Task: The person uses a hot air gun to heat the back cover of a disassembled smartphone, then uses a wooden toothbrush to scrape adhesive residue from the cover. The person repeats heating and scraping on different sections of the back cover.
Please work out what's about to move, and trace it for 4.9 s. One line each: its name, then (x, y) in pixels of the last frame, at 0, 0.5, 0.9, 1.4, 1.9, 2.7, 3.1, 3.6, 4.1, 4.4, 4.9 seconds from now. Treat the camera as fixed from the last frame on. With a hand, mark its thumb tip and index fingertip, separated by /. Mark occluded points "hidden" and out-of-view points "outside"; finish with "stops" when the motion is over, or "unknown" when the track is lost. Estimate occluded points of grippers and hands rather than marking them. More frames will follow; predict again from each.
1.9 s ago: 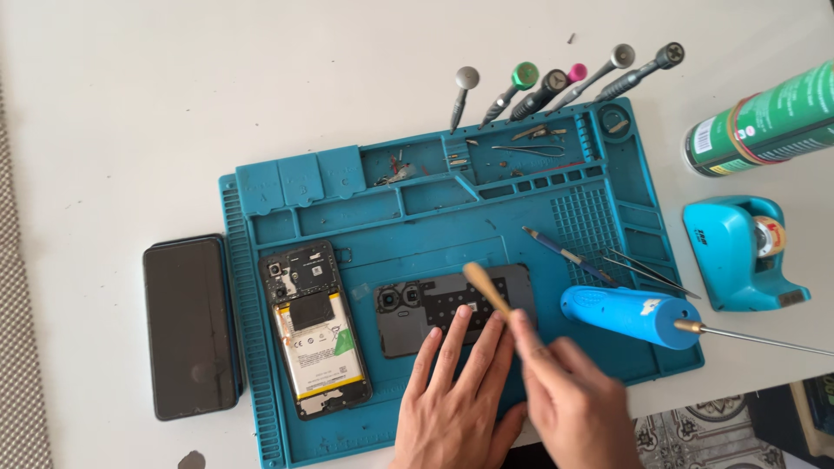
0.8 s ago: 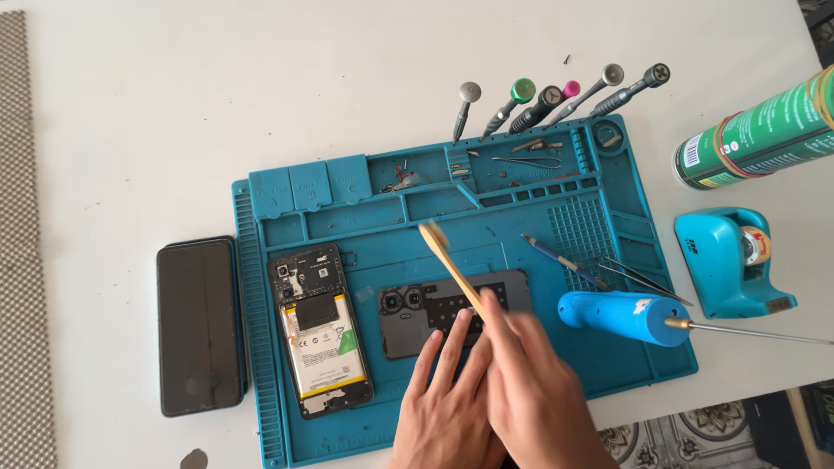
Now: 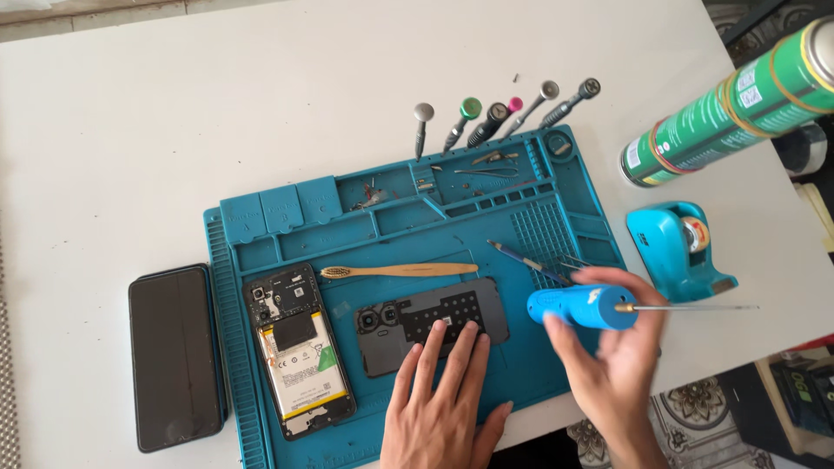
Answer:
blue electric tool with metal rod: (589, 307) (588, 346) (576, 404) (575, 411) (567, 410) (565, 399) (563, 397) (563, 394) stops
left hand: (506, 410)/(478, 344) (514, 395)/(473, 333) (522, 373)/(480, 313) (521, 370)/(483, 318) (518, 365)/(484, 316) (513, 359)/(485, 311) stops
right hand: (560, 320)/(623, 287) (580, 345)/(558, 317) (564, 417)/(560, 359) (564, 426)/(557, 352) (562, 422)/(556, 351) (561, 418)/(556, 340) (563, 418)/(559, 343) (561, 415)/(557, 340) (559, 418)/(555, 343) (558, 414)/(551, 338) (559, 412)/(549, 338)

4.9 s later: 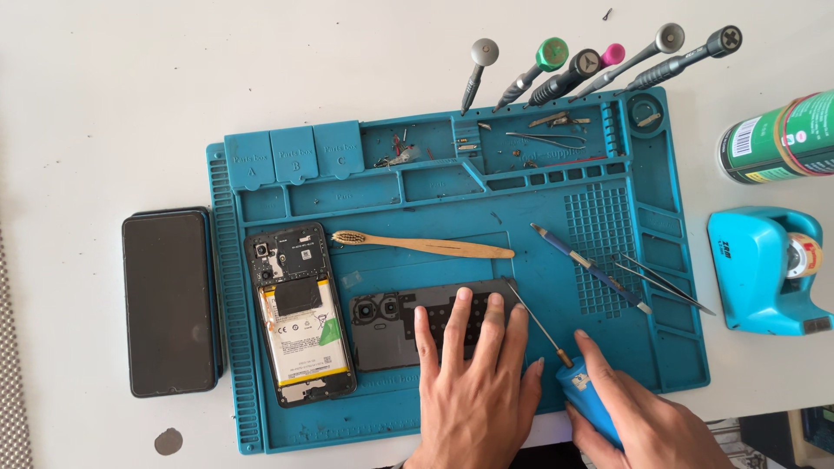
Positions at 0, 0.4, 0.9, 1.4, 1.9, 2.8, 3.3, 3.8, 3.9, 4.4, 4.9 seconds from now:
blue electric tool with metal rod: (588, 397) (617, 382) (587, 339) (598, 345) (569, 334) (570, 372) (564, 368) (561, 369) (561, 367) (559, 369) (546, 372)
left hand: (536, 367)/(516, 310) (535, 386)/(503, 326) (507, 417)/(476, 352) (529, 421)/(504, 364) (509, 393)/(478, 343) (481, 353)/(446, 297) (476, 349)/(447, 293) (470, 351)/(444, 295) stops
right hand: (579, 421)/(584, 340) (604, 411)/(612, 329) (582, 376)/(580, 306) (588, 376)/(584, 310) (566, 363)/(558, 301) (568, 393)/(561, 325) (565, 391)/(558, 322) (562, 392)/(555, 322) (563, 393)/(555, 322) (561, 395)/(556, 326) (544, 396)/(543, 323)

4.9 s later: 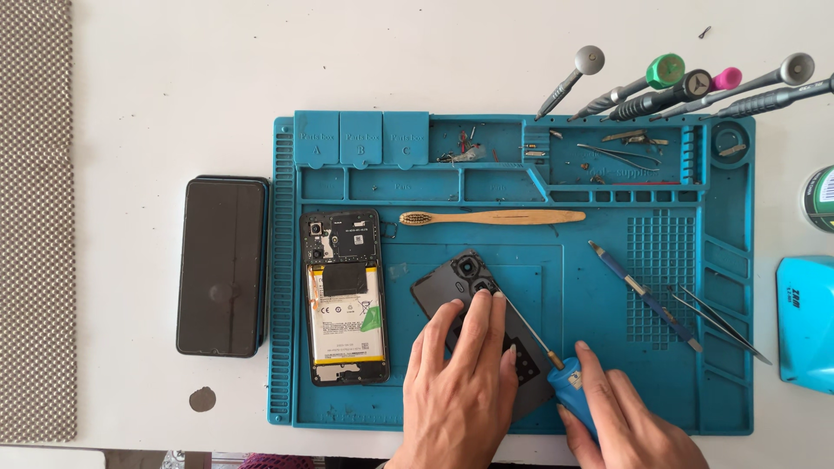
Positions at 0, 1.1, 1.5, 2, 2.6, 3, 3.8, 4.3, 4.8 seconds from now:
blue electric tool with metal rod: (577, 392) (571, 393) (566, 390) (564, 392) (571, 376) (563, 375) (553, 371) (547, 366) (551, 362)
left hand: (509, 359)/(497, 298) (504, 356)/(493, 296) (504, 355)/(493, 297) (505, 355)/(494, 296) (512, 358)/(480, 313) (506, 349)/(481, 284) stops
right hand: (571, 415)/(582, 342) (561, 417)/(576, 343) (556, 414)/(575, 340) (556, 414)/(576, 342) (563, 401)/(580, 328) (560, 399)/(573, 331) (545, 396)/(567, 327) (537, 389)/(558, 316) (545, 388)/(562, 313)

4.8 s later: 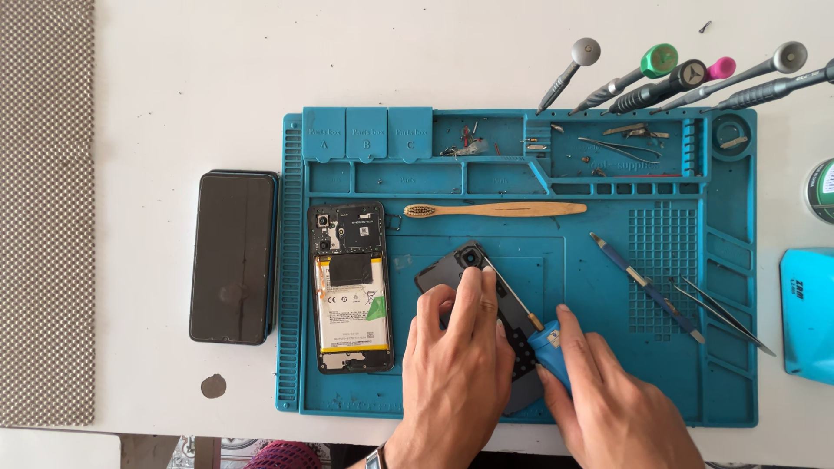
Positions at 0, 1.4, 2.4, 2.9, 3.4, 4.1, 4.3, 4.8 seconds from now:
blue electric tool with metal rod: (555, 353) (562, 370) (555, 357) (551, 355) (546, 349) (562, 349) (561, 334) (482, 321)
left hand: (499, 338)/(484, 270) (498, 340)/(484, 273) (498, 337)/(486, 269) (499, 336)/(483, 273) (500, 336)/(484, 272) (496, 376)/(477, 345) (511, 421)/(491, 400) (521, 427)/(497, 397)
right hand: (549, 378)/(566, 304) (554, 396)/(574, 321) (550, 382)/(571, 315) (541, 375)/(562, 304) (532, 365)/(558, 297) (524, 369)/(576, 293) (521, 353)/(565, 285) (474, 350)/(457, 273)

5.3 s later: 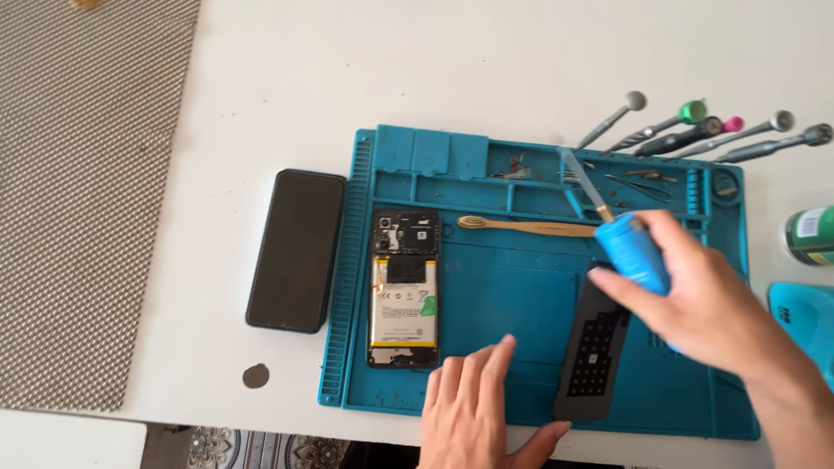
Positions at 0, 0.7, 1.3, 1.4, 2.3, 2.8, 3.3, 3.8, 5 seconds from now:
blue electric tool with metal rod: (631, 250) (647, 365) (625, 453) (627, 452) (630, 434) (631, 435) (658, 441) (664, 440) (664, 431)
gray phone back cover: (594, 343) (533, 324) (517, 320) stops
left hand: (559, 427)/(510, 343) (538, 351)/(525, 290) (609, 379)/(605, 325) (608, 377)/(607, 326) (605, 377)/(608, 324) (606, 376)/(608, 321) stops
right hand: (594, 278)/(616, 238) (622, 376)/(626, 333) (626, 460)/(636, 402) (626, 457)/(635, 400) (625, 445)/(646, 381) (624, 449)/(653, 384) (652, 468)/(668, 396) (657, 464)/(666, 390) (658, 458)/(669, 384)

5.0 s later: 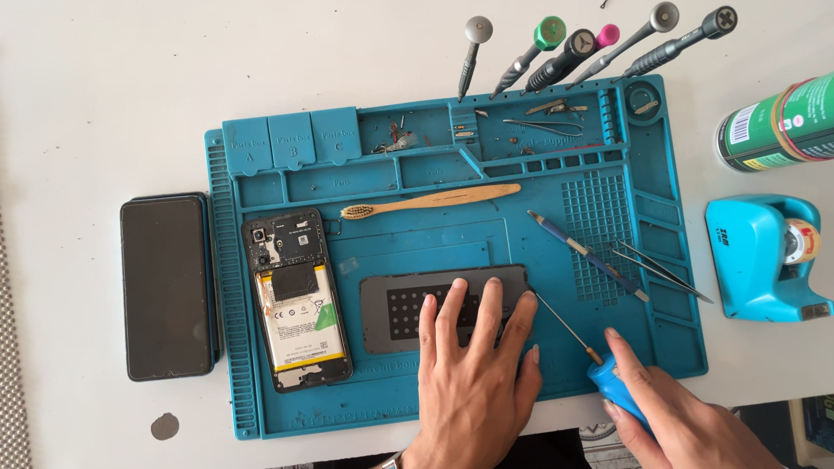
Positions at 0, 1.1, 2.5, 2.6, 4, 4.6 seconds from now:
blue electric tool with metal rod: (620, 388) (617, 376) (608, 369) stops
right hand: (618, 416)/(621, 339) (614, 406)/(617, 325) (605, 398)/(609, 315) (603, 397)/(607, 314) (599, 399)/(608, 322) (600, 403)/(603, 326)

